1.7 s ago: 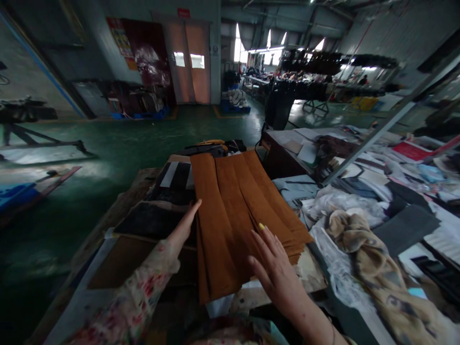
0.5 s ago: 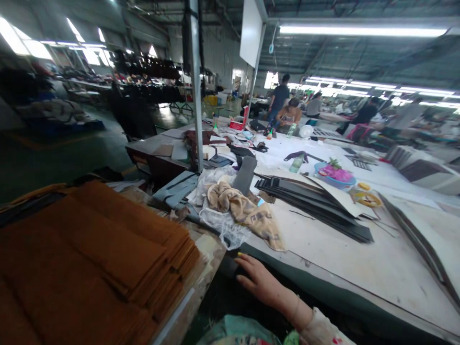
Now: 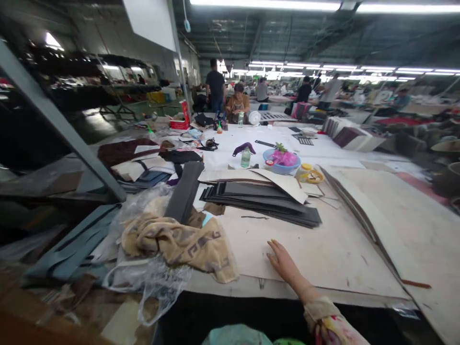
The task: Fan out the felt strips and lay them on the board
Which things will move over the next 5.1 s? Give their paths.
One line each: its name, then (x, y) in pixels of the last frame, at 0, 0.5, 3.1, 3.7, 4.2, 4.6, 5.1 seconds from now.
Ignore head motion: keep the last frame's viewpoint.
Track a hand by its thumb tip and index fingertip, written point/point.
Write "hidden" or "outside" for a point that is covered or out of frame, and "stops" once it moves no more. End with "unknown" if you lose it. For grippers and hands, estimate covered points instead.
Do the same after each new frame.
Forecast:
single cream felt strip: (282, 184) (282, 184) (366, 180) (404, 217) (399, 226) (385, 225) (382, 224)
right hand: (268, 256)/(267, 243) (276, 260)/(273, 248) (437, 170)/(417, 169) (439, 232)/(418, 226) (431, 245)/(418, 238) (410, 239)/(401, 234) (402, 241)/(397, 235)

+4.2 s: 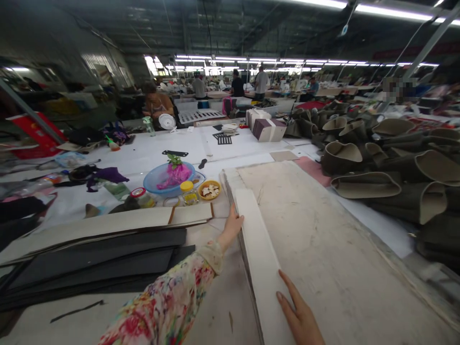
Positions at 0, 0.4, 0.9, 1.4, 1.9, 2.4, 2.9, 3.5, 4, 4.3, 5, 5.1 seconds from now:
single cream felt strip: (262, 261) (260, 257) (260, 256) (241, 194) stops
thick bundle of cream felt strips: (97, 227) (97, 227) (97, 227) (97, 227) (97, 227) (99, 229) (94, 231) (100, 226) (112, 226) (89, 218) (119, 203) (126, 208)
left hand: (243, 218)/(236, 206) (240, 215)/(240, 209) (238, 217)/(239, 209) (162, 287)/(170, 274) (6, 305)/(9, 296) outside outside outside/(10, 233) (47, 232)/(55, 232) (9, 229)/(19, 225) outside outside
right hand: (281, 294)/(279, 274) (272, 278)/(272, 264) (270, 278)/(271, 263) (242, 258)/(244, 240) (124, 236)/(132, 224) (101, 241)/(108, 235) (98, 241)/(106, 235) (101, 237)/(107, 233) (100, 238)/(104, 233) (85, 226)/(100, 207) (5, 245)/(43, 193) (18, 253)/(56, 194)

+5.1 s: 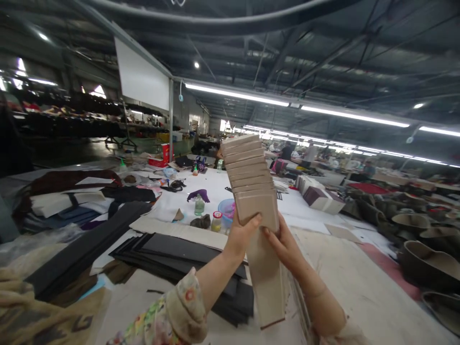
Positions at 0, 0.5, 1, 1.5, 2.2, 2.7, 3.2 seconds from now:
thick bundle of cream felt strips: (259, 225) (274, 237) (260, 242) (326, 296) (349, 288) (341, 299) (340, 301)
left hand: (260, 215)/(251, 203) (288, 237)/(274, 214) (265, 226)/(252, 212) (308, 244)/(297, 231) (328, 249)/(317, 235) (320, 273)/(316, 264) (319, 274)/(316, 265)
right hand: (266, 229)/(270, 209) (289, 273)/(292, 246) (285, 300)/(280, 276) (367, 332)/(353, 315) (362, 291)/(356, 292) (342, 284)/(337, 288) (338, 280)/(335, 284)

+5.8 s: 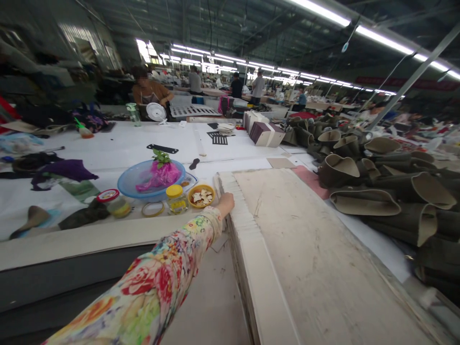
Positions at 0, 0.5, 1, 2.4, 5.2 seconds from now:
thin bundle of cream felt strips: (97, 236) (97, 236) (97, 236) (69, 251) outside
left hand: (235, 202)/(232, 201) (223, 215)/(225, 208) (50, 277)/(59, 264) (30, 282)/(35, 275) (260, 275)/(249, 281)

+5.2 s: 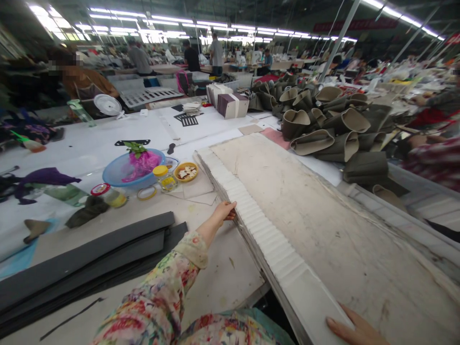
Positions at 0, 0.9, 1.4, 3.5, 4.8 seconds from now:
thin bundle of cream felt strips: (302, 286) (302, 287) (302, 285) (319, 312) (341, 338)
cream felt strip with brown end: (320, 309) (332, 342) (338, 340) outside outside
left hand: (239, 200)/(234, 206) (286, 306)/(286, 306) (285, 299)/(287, 307) (316, 300)/(326, 290) (288, 254)/(297, 249)
right hand: (329, 312)/(318, 299) (314, 299)/(304, 287) (315, 298)/(307, 286) outside outside

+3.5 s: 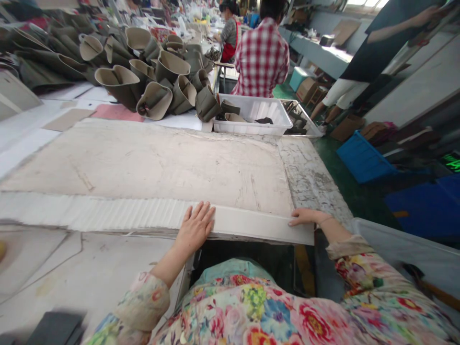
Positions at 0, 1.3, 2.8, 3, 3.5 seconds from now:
thin bundle of cream felt strips: (226, 221) (209, 235) hidden hidden hidden
cream felt strip with brown end: (255, 224) (235, 195) hidden hidden hidden
left hand: (212, 221)/(215, 209) (144, 227)/(163, 211) outside outside outside
right hand: (290, 225)/(297, 225) (258, 195)/(258, 194) (81, 297)/(73, 284) outside unknown

